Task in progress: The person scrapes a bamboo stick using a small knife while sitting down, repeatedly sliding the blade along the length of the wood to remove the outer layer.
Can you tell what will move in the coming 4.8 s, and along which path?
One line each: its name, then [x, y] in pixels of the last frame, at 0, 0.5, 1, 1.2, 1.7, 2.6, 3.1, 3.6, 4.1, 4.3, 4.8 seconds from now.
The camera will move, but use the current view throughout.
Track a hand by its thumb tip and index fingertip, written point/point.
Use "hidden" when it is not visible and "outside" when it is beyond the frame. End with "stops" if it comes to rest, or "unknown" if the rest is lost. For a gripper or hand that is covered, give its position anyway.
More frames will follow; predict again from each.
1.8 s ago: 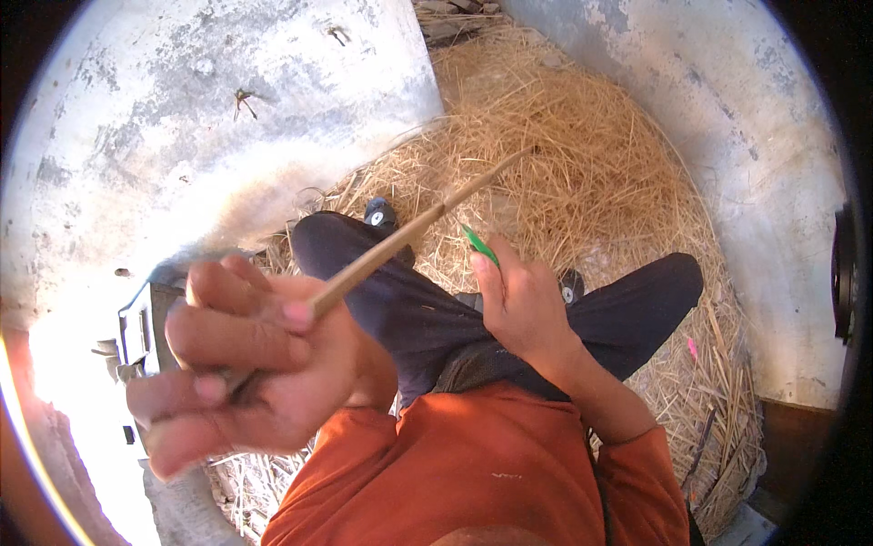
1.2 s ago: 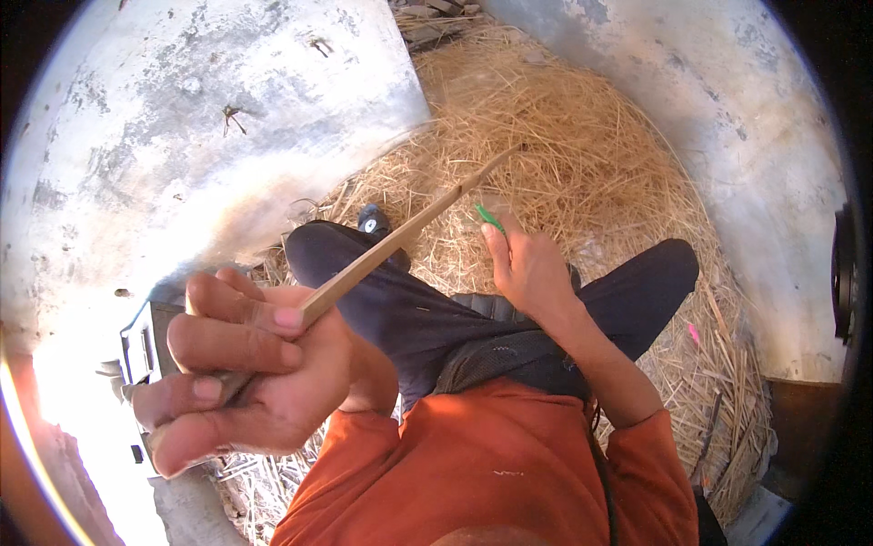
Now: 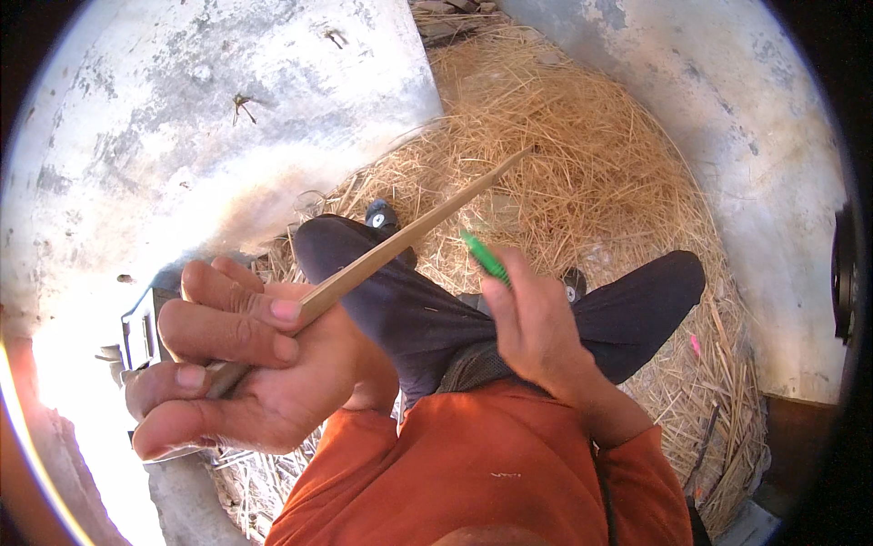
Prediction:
bamboo stick: [371, 262] [384, 266] [386, 280] [384, 259] [377, 287] [379, 274] [369, 337] [426, 338] [415, 366] [417, 365] [481, 401]
green utility knife: [473, 244] [476, 240] [468, 254] [467, 233] [508, 223] [547, 213] [439, 300] [471, 315] [485, 309] [494, 273] [497, 283]
left hand: [172, 410]/[202, 383] [175, 451]/[202, 386] [181, 417]/[242, 404] [170, 455]/[202, 390] [187, 482]/[207, 399] [179, 483]/[209, 392] [190, 475]/[249, 433] [183, 500]/[275, 457] [180, 507]/[276, 451] [202, 517]/[274, 444] outside/[367, 483]
right hand: [487, 276]/[491, 258] [484, 277]/[498, 266] [477, 289]/[498, 277] [477, 275]/[499, 266] [507, 257]/[523, 253] [552, 239]/[557, 238] [461, 348]/[488, 337] [493, 346]/[511, 337] [491, 346]/[518, 340] [506, 302]/[526, 296] [504, 331]/[529, 323]

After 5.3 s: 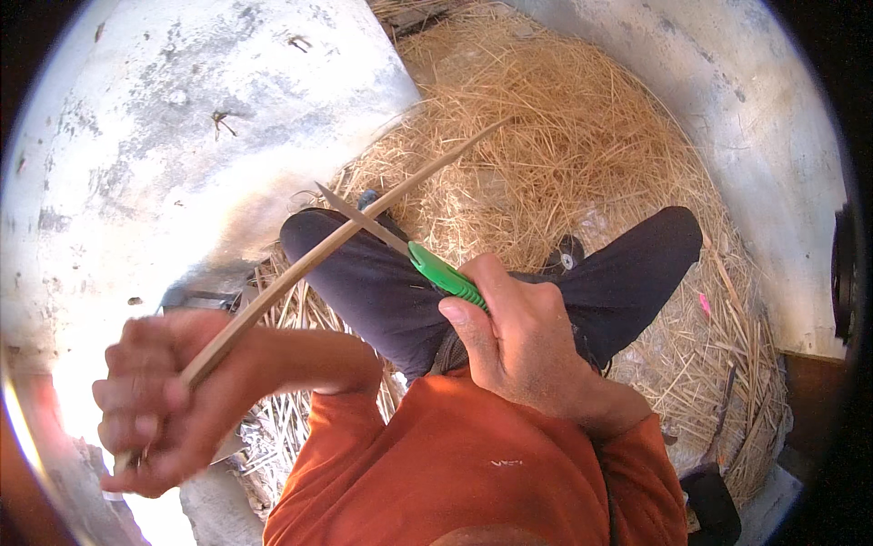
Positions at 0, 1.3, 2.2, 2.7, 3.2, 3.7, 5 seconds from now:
bamboo stick: [307, 262] [314, 304] [327, 272] [323, 281] [320, 260] [322, 248] [299, 250]
green utility knife: [420, 258] [406, 261] [422, 246] [432, 257] [456, 201] [422, 218] [445, 194]
left hand: [123, 495]/[157, 431] [191, 490]/[222, 402] [155, 433]/[223, 406] [155, 511]/[233, 413] [154, 490]/[196, 388] [153, 481]/[186, 373] [162, 340]/[198, 356]
right hand: [451, 300]/[467, 288] [428, 297]/[455, 290] [439, 266]/[458, 265] [442, 285]/[467, 281] [463, 235]/[483, 234] [454, 227]/[467, 227] [449, 225]/[468, 226]

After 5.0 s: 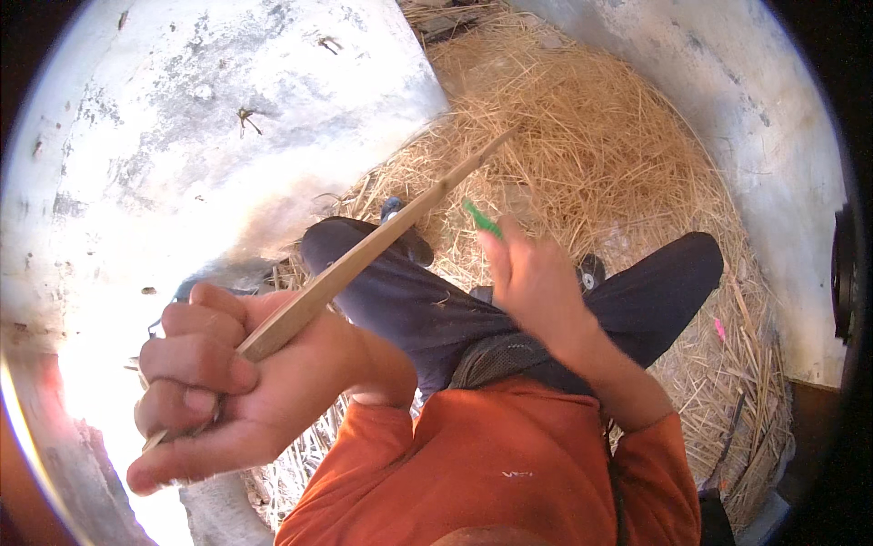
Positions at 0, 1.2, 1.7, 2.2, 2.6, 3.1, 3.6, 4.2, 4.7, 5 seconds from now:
bamboo stick: [334, 278] [336, 295] [333, 296] [346, 283] [360, 289] [353, 286] [328, 310] [298, 320] [283, 327] [307, 342]
green utility knife: [476, 216] [426, 266] [429, 250] [498, 205] [483, 206] [457, 228] [425, 268] [404, 279] [375, 305] [382, 299]
left hand: [184, 366]/[224, 384] [142, 475]/[220, 408] [171, 469]/[234, 407] [172, 492]/[234, 418] [178, 499]/[237, 426] [177, 494]/[239, 421] [179, 494]/[236, 428] [179, 475]/[225, 403] [152, 442]/[207, 389] [180, 394]/[237, 414]
right hand: [479, 247]/[497, 249] [441, 298]/[458, 297] [457, 270]/[483, 285] [496, 233]/[505, 247] [494, 225]/[499, 235] [478, 234]/[487, 250] [435, 301]/[469, 311] [414, 313]/[458, 323] [399, 347]/[450, 346] [403, 333]/[454, 340]

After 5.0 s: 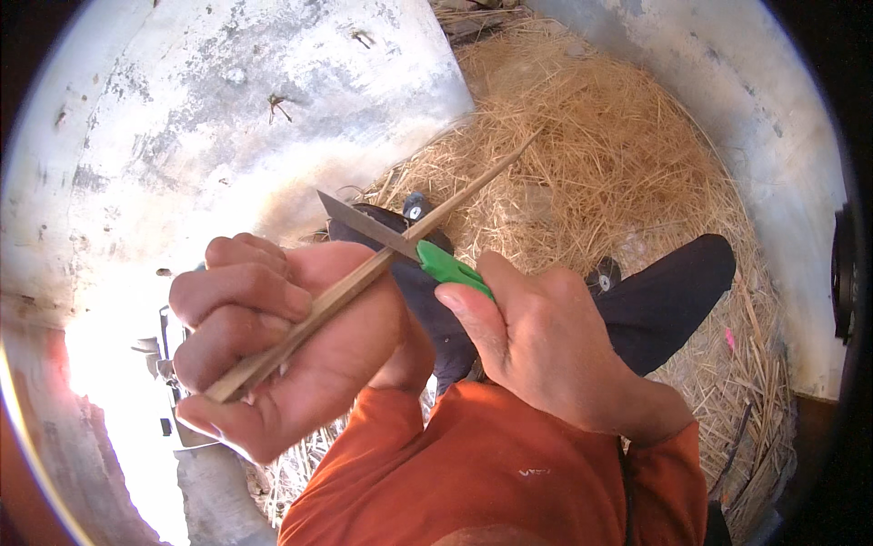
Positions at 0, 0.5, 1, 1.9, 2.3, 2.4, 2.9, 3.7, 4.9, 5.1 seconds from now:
bamboo stick: [368, 272] [367, 243] [400, 246] [372, 251] [374, 228] [386, 231] [414, 197] [421, 203] [411, 209] [412, 211]
green utility knife: [427, 257] [515, 214] [520, 197] [507, 198] [503, 180] [541, 179] [541, 189] [502, 184] [457, 201] [486, 188]
left hand: [221, 316]/[278, 350] [160, 367]/[258, 323] [189, 413]/[284, 341] [194, 429]/[258, 339] [163, 392]/[245, 327] [169, 392]/[254, 327] [177, 323]/[201, 302] [143, 398]/[225, 321] [144, 397]/[241, 338] [168, 400]/[246, 349]
right hand: [447, 289]/[494, 302] [516, 240]/[535, 262] [531, 225]/[540, 249] [514, 220]/[531, 241] [512, 195]/[526, 217] [544, 191]/[554, 212] [544, 200]/[552, 229] [517, 198]/[526, 219] [487, 213]/[496, 244] [500, 203]/[513, 235]

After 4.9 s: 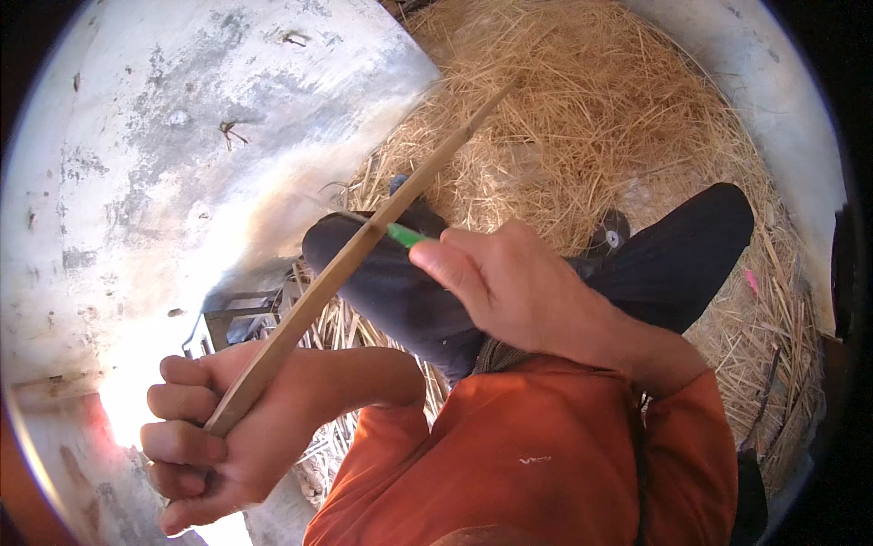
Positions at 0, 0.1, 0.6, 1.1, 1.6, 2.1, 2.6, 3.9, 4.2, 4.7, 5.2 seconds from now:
bamboo stick: [331, 278] [334, 279] [338, 269] [342, 262] [349, 256] [312, 297] [320, 303] [336, 285] [327, 287] [319, 340] [291, 360]
green utility knife: [398, 233] [436, 201] [457, 181] [464, 178] [514, 151] [428, 219] [410, 259] [500, 146] [450, 172] [408, 275] [460, 229]
left hand: [157, 525]/[202, 465] [171, 523]/[212, 466] [162, 520]/[210, 461] [162, 520]/[205, 454] [156, 519]/[204, 455] [169, 525]/[207, 471] [163, 515]/[212, 468] [170, 518]/[217, 460] [163, 516]/[208, 459] [207, 537]/[237, 480] [197, 521]/[227, 456]
right hand: [430, 248]/[459, 265] [451, 222]/[482, 244] [464, 212]/[488, 226] [474, 191]/[505, 225] [520, 160]/[543, 188] [442, 247]/[466, 250] [431, 274]/[457, 277] [503, 159]/[525, 193] [467, 191]/[485, 214] [429, 309]/[478, 309] [468, 252]/[486, 261]

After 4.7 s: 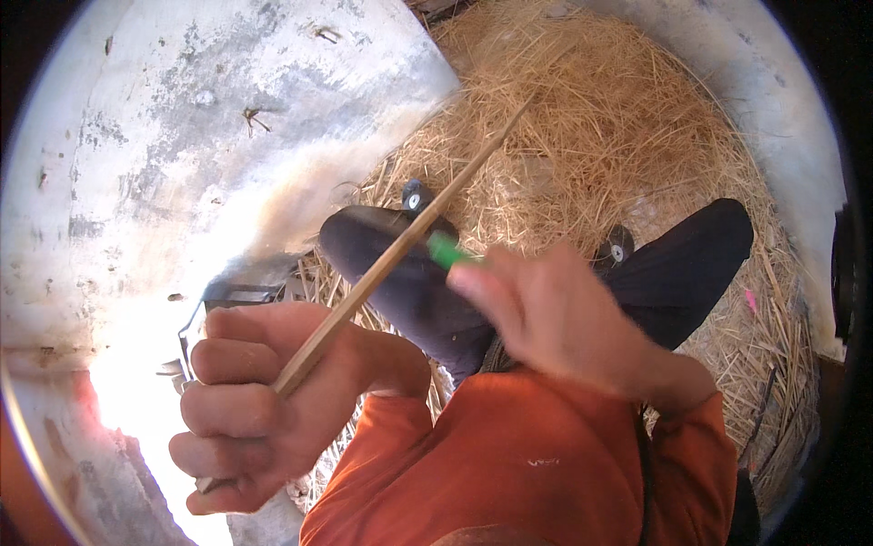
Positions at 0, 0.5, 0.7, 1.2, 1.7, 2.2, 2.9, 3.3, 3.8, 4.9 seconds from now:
bamboo stick: [360, 292] [335, 303] [361, 299] [337, 294] [365, 262] [374, 243] [345, 268] [318, 299] [318, 285] [348, 267]
green utility knife: [442, 248] [488, 216] [413, 317] [465, 220] [447, 229] [448, 209] [493, 146] [321, 346] [355, 303] [480, 189]
left hand: [205, 501]/[252, 436] [195, 482]/[243, 409] [202, 487]/[262, 418] [179, 503]/[238, 424] [175, 496]/[225, 410] [158, 481]/[222, 408] [155, 460]/[221, 412] [167, 460]/[205, 397] [165, 448]/[202, 385] [171, 464]/[210, 395]
right hand: [461, 279]/[503, 287] [495, 236]/[509, 249] [448, 345]/[475, 337] [469, 247]/[493, 258] [464, 254]/[487, 272] [470, 233]/[486, 252] [505, 162]/[522, 194] [365, 385]/[429, 372] [383, 349]/[437, 341] [482, 215]/[498, 231]

